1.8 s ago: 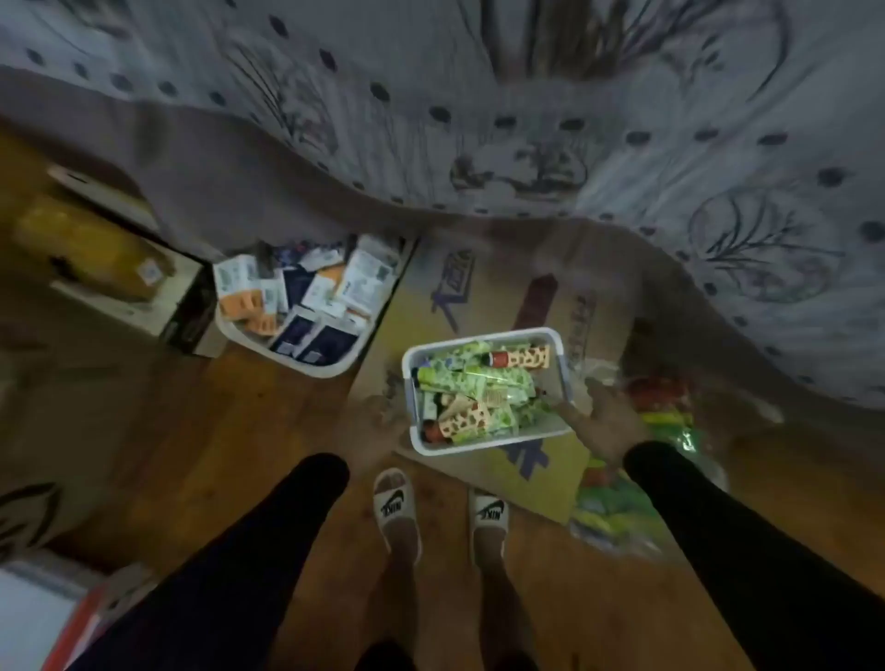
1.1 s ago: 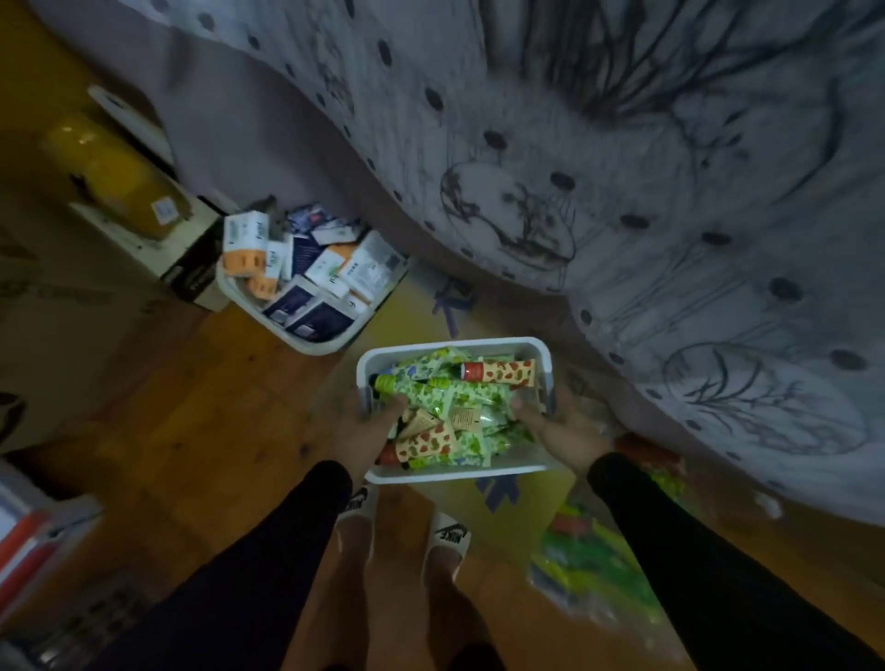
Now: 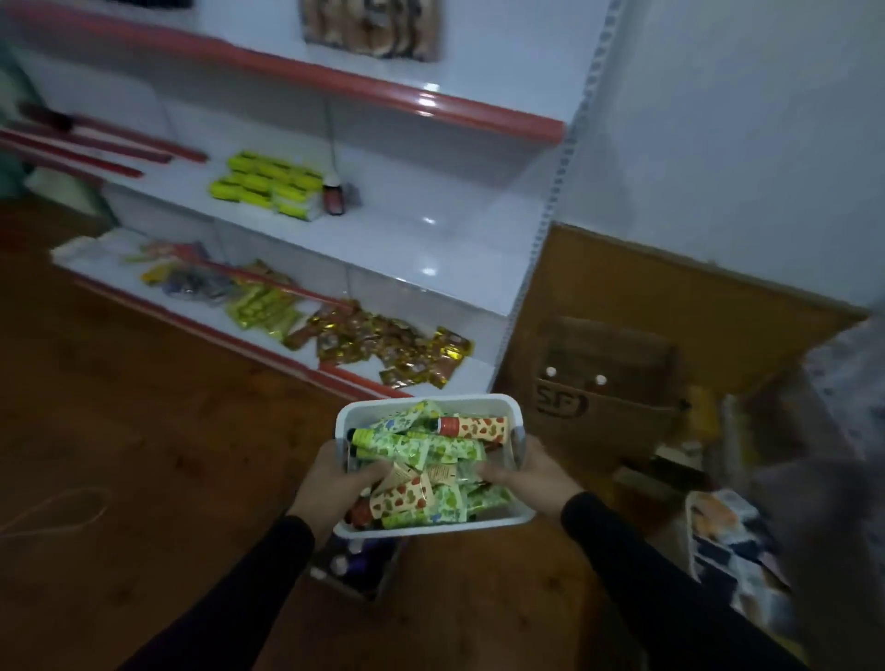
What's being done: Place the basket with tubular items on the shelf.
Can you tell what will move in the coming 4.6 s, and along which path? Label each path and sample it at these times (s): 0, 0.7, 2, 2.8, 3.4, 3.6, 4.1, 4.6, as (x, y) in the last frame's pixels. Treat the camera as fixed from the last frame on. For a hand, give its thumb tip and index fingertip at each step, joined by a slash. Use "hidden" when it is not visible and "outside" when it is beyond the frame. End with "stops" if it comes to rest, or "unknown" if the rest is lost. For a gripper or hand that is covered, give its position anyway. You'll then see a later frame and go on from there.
white perforated plastic basket: (433, 465) outside outside outside outside outside outside outside
left hand: (393, 465)/(393, 451) outside outside outside outside outside outside outside
right hand: (471, 460)/(496, 436) outside/(41, 380) outside outside outside outside outside outside

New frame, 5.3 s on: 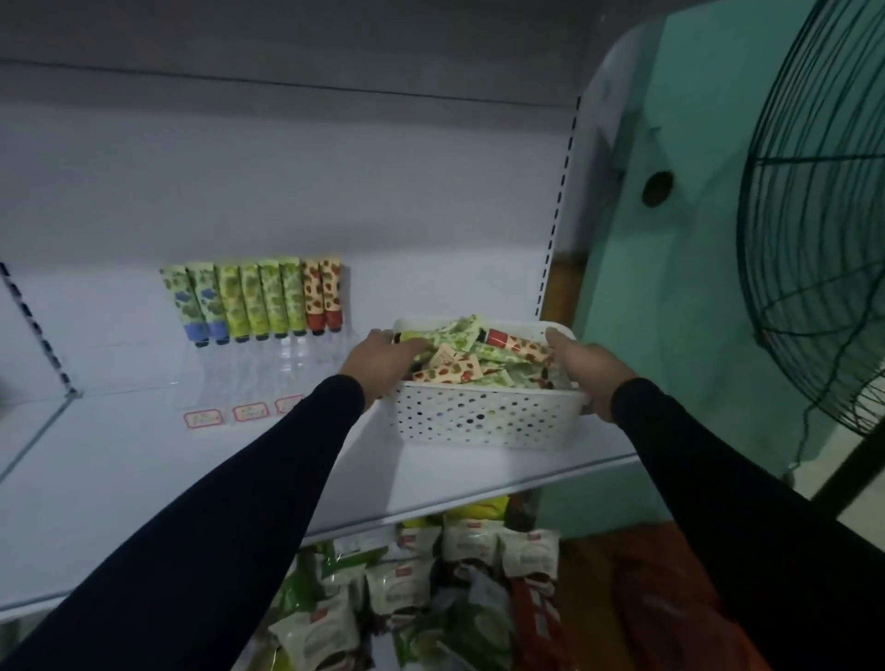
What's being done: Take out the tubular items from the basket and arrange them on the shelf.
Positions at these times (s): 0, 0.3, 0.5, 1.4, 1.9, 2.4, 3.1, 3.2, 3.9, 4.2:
white perforated plastic basket: (485, 389) (496, 376) (543, 344) (535, 342) (519, 349) (514, 353) (511, 350) (512, 351) (519, 342) (519, 342)
green patterned tube with black cap: hidden hidden hidden (393, 511) (393, 511) (393, 511) (393, 511) (393, 511) (388, 474) (360, 464)
yellow floral tube with black cap: hidden hidden hidden hidden hidden hidden (462, 464) (462, 464) (441, 504) (404, 488)
left hand: (426, 334)/(395, 334) (437, 299)/(420, 322) (479, 285)/(470, 306) (502, 345)/(457, 281) (478, 361)/(430, 283) (441, 404)/(431, 317) (415, 420)/(419, 371) (413, 405)/(414, 369) (411, 479)/(419, 430) (372, 467)/(383, 440)
right hand: (546, 320)/(555, 352) (574, 319)/(562, 352) (599, 319)/(600, 341) (498, 393)/(614, 330) (493, 403)/(584, 343) (492, 423)/(599, 357) (485, 444)/(589, 386) (483, 450)/(581, 391) (435, 448)/(444, 433) (410, 451)/(431, 460)

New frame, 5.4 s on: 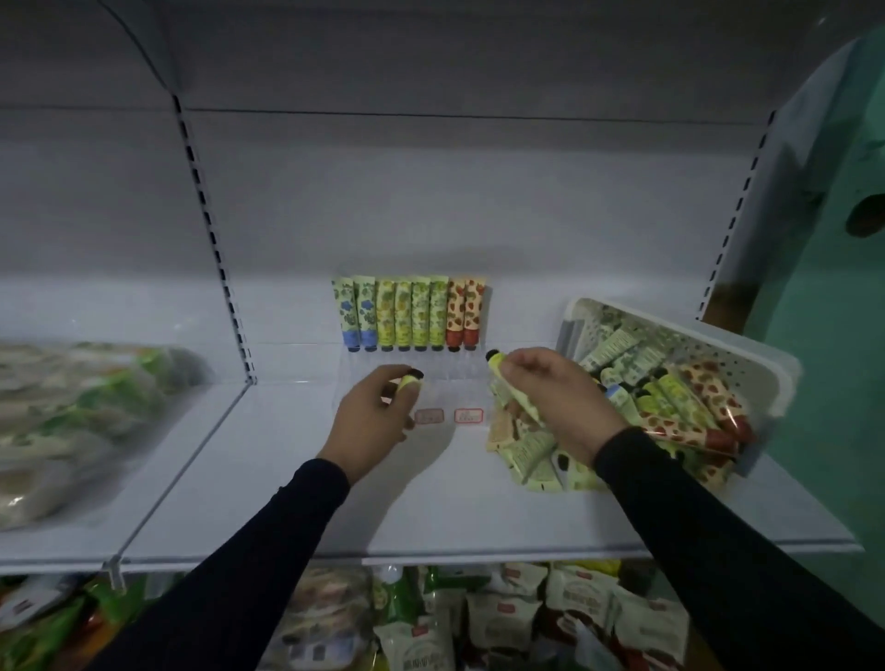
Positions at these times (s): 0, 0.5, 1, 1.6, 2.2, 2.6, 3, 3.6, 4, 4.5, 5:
green patterned tube with black cap: (404, 387) (411, 345) (412, 341) (399, 337) (329, 344) (334, 346) (335, 348) (336, 347) (334, 348) (335, 348) (378, 330)
yellow floral tube with black cap: (514, 386) (507, 336) (464, 329) (444, 318) (403, 308) (380, 317) (377, 321) (377, 323) (378, 323) (382, 323) (385, 322)
left hand: (412, 380)/(417, 372) (425, 345)/(415, 324) (445, 344)/(433, 326) (422, 333)/(421, 325) (340, 335)/(337, 331) (343, 347)/(343, 337) (344, 348)/(343, 336) (344, 349)/(343, 337) (345, 351)/(344, 337) (345, 350)/(345, 336) (396, 346)/(385, 299)
right hand: (501, 364)/(499, 367) (510, 316)/(511, 320) (458, 304)/(469, 317) (452, 308)/(441, 319) (409, 294)/(424, 314) (383, 301)/(408, 324) (381, 298)/(403, 320) (378, 295)/(400, 318) (380, 296)/(401, 321) (376, 298)/(400, 328) (384, 307)/(384, 314)

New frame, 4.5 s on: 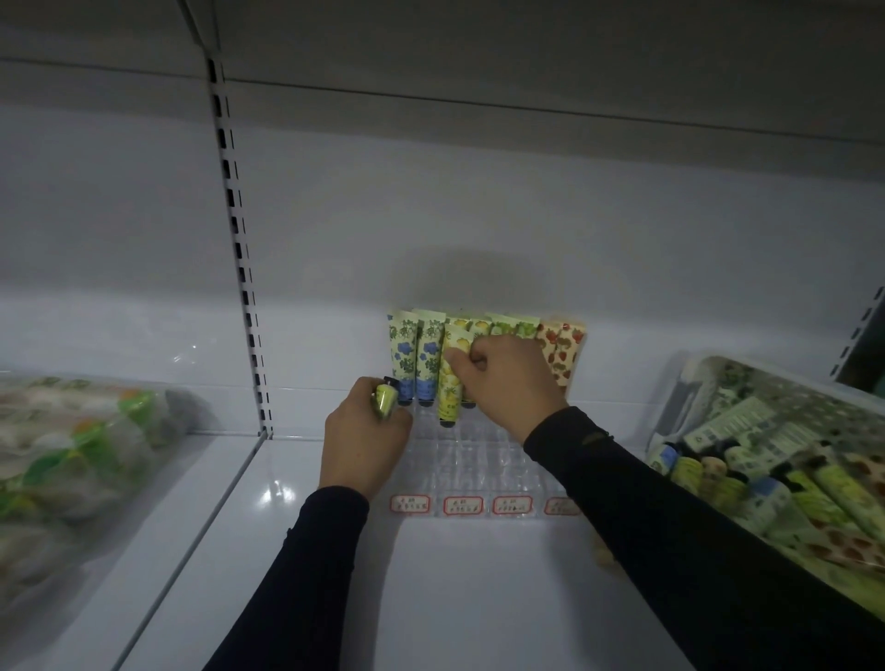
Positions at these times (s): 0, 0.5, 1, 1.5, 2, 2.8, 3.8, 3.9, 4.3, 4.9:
green patterned tube with black cap: (384, 400) (464, 389) (499, 384) (502, 420) (544, 365) (528, 377) stops
left hand: (398, 404)/(398, 385) (483, 410)/(469, 345) (489, 404)/(479, 372) (476, 396)/(472, 381) (412, 423)/(395, 409) (424, 430)/(425, 401) (429, 435)/(408, 387) stops
right hand: (448, 340)/(477, 381) (480, 359)/(471, 366) (549, 379)/(540, 378) (491, 421)/(510, 422) (549, 342)/(556, 363) (526, 362)/(556, 387) (521, 365)/(546, 392) (518, 364)/(547, 394) (531, 334)/(531, 341) (529, 331)/(532, 342)

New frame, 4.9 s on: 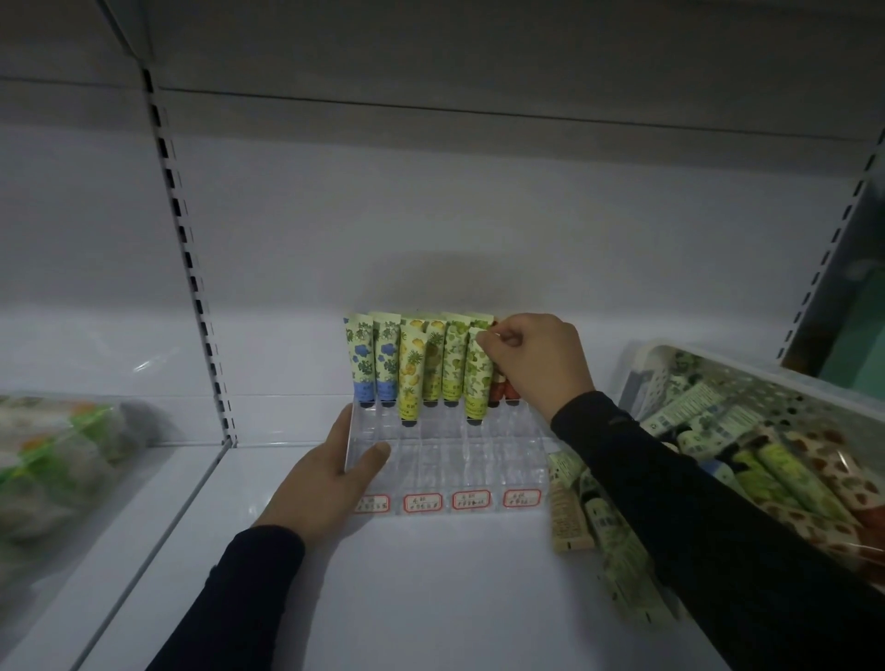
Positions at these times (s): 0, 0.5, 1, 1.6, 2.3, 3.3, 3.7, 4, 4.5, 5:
green patterned tube with black cap: (478, 374) (477, 392) stops
yellow floral tube with black cap: hidden hidden hidden (685, 524) (659, 475) (508, 400) (453, 375) (434, 371) stops
blue floral tube: hidden hidden hidden hidden (589, 406) (301, 397) (269, 405) stops
yellow floral tube with black cap: hidden hidden hidden (650, 497) (556, 426) (272, 423) (249, 428) stops
left hand: (387, 435)/(367, 390) (388, 437)/(376, 394) (527, 470)/(493, 413) (650, 557)/(626, 521) (601, 437)/(588, 418) (310, 386)/(320, 392) (292, 423)/(290, 420) (295, 422)/(295, 422) stops
right hand: (482, 328)/(487, 339) (520, 308)/(534, 352) (655, 436)/(647, 422) (706, 540)/(659, 472) (621, 448)/(606, 390) (495, 370)/(506, 353) (459, 319)/(488, 359) (443, 323)/(467, 368) (446, 328)/(464, 364) (439, 327)/(461, 367)

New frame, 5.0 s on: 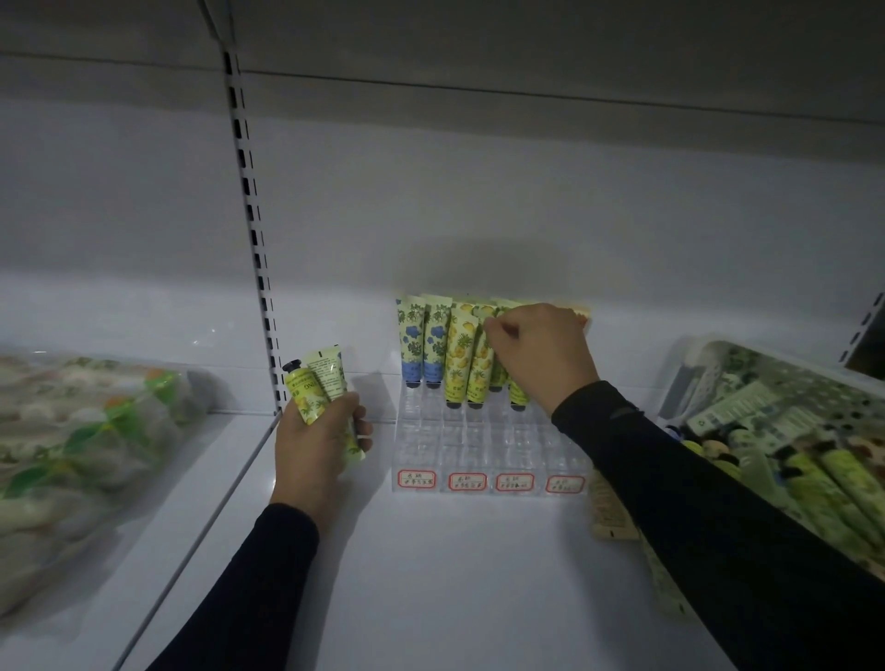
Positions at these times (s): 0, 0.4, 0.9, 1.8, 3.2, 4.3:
yellow floral tube with black cap: (481, 360) (482, 362) (482, 361) (472, 394) stops
blue floral tube: (330, 379) (333, 378) (347, 376) (445, 392) (430, 359) (435, 350)
yellow floral tube with black cap: (312, 400) (315, 399) (324, 399) (371, 422) (344, 413) (369, 416)
left hand: (353, 398)/(352, 394) (354, 397)/(353, 394) (368, 399)/(370, 396) (422, 409)/(425, 413) (368, 394)/(373, 408) (388, 404)/(389, 406)
right hand: (491, 312)/(511, 353) (487, 316)/(509, 354) (496, 303)/(524, 355) (478, 345)/(459, 360) (448, 314)/(463, 344) (432, 315)/(442, 343)

